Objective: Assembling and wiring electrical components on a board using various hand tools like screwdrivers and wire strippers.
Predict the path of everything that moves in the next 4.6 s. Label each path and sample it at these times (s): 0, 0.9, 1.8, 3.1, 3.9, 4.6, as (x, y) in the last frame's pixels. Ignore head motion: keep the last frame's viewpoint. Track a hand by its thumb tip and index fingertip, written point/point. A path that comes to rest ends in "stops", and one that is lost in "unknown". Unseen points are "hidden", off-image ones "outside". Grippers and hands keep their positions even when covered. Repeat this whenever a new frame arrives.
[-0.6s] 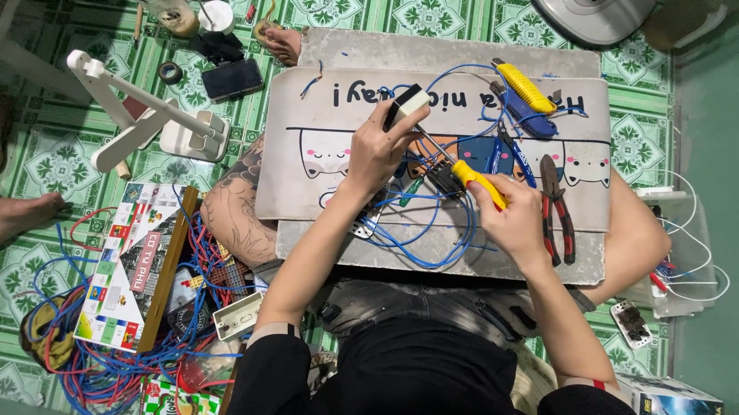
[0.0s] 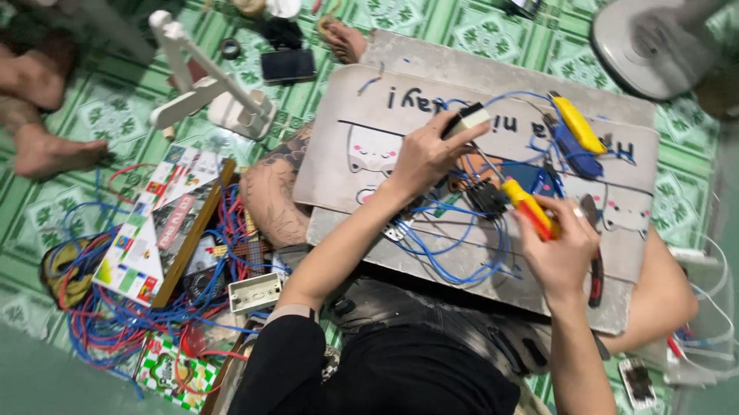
yellow and red screwdriver: (515, 194) (532, 183) (520, 189) (518, 199) (527, 202) (517, 214)
black and white circuit breaker: (465, 120) (475, 117) (470, 118) (483, 125) (491, 128) (497, 139)
left hand: (476, 149)/(487, 126) (478, 137)/(492, 124) (478, 150)/(490, 123) (484, 148)/(503, 129) (485, 148)/(483, 103) (494, 156)/(500, 124)
right hand: (515, 209)/(532, 197) (541, 198)/(556, 192) (526, 208)/(542, 190) (528, 214)/(522, 215) (519, 217)/(543, 203) (510, 228)/(520, 211)

